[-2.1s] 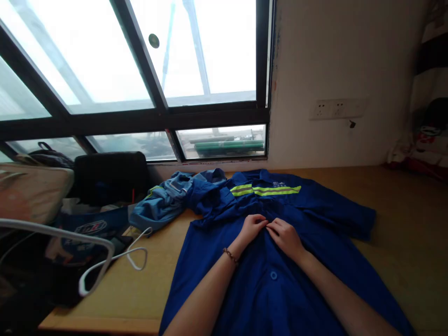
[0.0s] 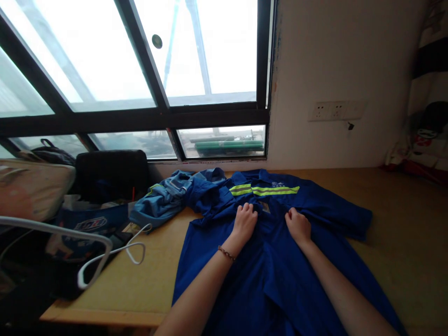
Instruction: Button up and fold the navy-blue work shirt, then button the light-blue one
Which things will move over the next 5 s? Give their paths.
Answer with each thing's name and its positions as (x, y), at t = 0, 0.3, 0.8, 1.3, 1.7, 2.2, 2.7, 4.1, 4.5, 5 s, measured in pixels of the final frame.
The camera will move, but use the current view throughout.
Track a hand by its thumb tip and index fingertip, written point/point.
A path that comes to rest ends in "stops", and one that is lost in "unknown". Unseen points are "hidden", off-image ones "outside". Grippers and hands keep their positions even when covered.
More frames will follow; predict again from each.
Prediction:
left hand: (260, 218)/(257, 219) (278, 240)/(267, 243) (265, 224)/(263, 228) (264, 225)/(263, 228) (262, 227)/(263, 231) (261, 223)/(264, 224) (248, 217)/(244, 217) (266, 225)/(263, 226) stops
right hand: (289, 213)/(290, 217) (290, 212)/(290, 215) (263, 232)/(258, 230) (264, 232)/(260, 229) (265, 234)/(263, 227) (266, 230)/(268, 229) (287, 210)/(290, 213) (266, 233)/(262, 231) (265, 229)/(262, 232) (265, 229)/(265, 233)

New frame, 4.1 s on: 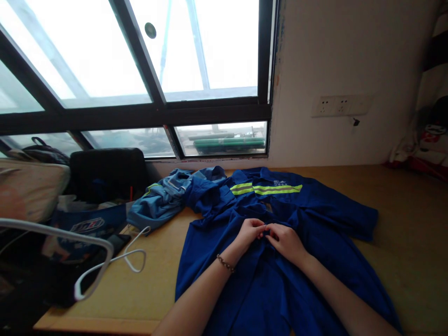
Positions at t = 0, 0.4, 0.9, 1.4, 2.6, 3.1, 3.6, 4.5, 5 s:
navy-blue work shirt with reflective stripe: (270, 245) (270, 246) (269, 247) (270, 247) (294, 251) (245, 214) (184, 178) (190, 202) (190, 207)
left hand: (269, 227)/(266, 228) (267, 225)/(266, 226) (267, 226)/(265, 228) (273, 229)/(272, 231) (288, 270)/(280, 215) (204, 177)/(204, 177) (163, 163)/(162, 160) (219, 221)/(222, 216) (258, 224)/(261, 223)

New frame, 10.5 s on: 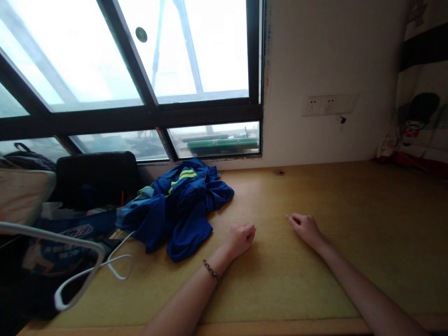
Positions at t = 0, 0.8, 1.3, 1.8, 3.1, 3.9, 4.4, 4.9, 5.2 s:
navy-blue work shirt with reflective stripe: (183, 208) (183, 208) (183, 208) (183, 208) (182, 204) (271, 247) (310, 254) (303, 249) (302, 248)
left hand: (252, 231)/(249, 239) (252, 231)/(249, 239) (250, 229)/(248, 237) (250, 231)/(249, 238) (199, 211)/(192, 198) (265, 250)/(272, 245) (231, 214)/(226, 207) (209, 211)/(206, 205) (248, 224)/(251, 210)
right hand: (289, 217)/(295, 227) (288, 218)/(295, 227) (289, 218)/(295, 227) (288, 218)/(296, 228) (288, 218)/(294, 227) (293, 211)/(292, 210) unknown

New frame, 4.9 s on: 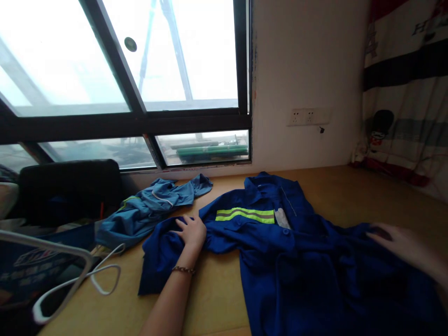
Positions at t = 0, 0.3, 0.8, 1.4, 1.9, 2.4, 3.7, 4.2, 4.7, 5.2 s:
navy-blue work shirt with reflective stripe: (290, 250) (290, 249) (291, 254) (290, 258) (285, 259) (274, 264) (265, 262) (259, 256) stops
left hand: (201, 220)/(197, 214) (240, 230)/(242, 216) (236, 228)/(236, 216) (257, 275)/(259, 254) outside/(252, 335) unknown
right hand: (355, 229)/(354, 225) (305, 227)/(305, 219) (324, 197)/(324, 200) (340, 270)/(328, 256) (315, 244)/(311, 226) (297, 239)/(301, 240) (261, 218)/(265, 217) (254, 225)/(258, 220) (252, 224)/(257, 217) (260, 220)/(260, 221)

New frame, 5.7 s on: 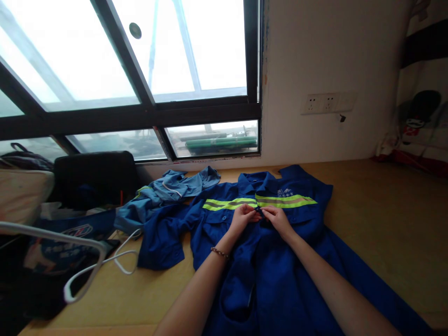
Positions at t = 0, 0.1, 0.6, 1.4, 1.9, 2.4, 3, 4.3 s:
left hand: (258, 211)/(254, 211) (258, 211)/(254, 211) (257, 211)/(254, 210) (254, 210)/(251, 211) (253, 210)/(247, 206) (257, 214)/(251, 205) (252, 203)/(252, 193) (251, 206)/(253, 196)
right hand: (263, 211)/(258, 210) (263, 211)/(258, 210) (263, 212)/(257, 208) (259, 218)/(251, 213) (260, 217)/(252, 209) (258, 219)/(253, 206) (252, 224)/(251, 221) (249, 231)/(253, 225)

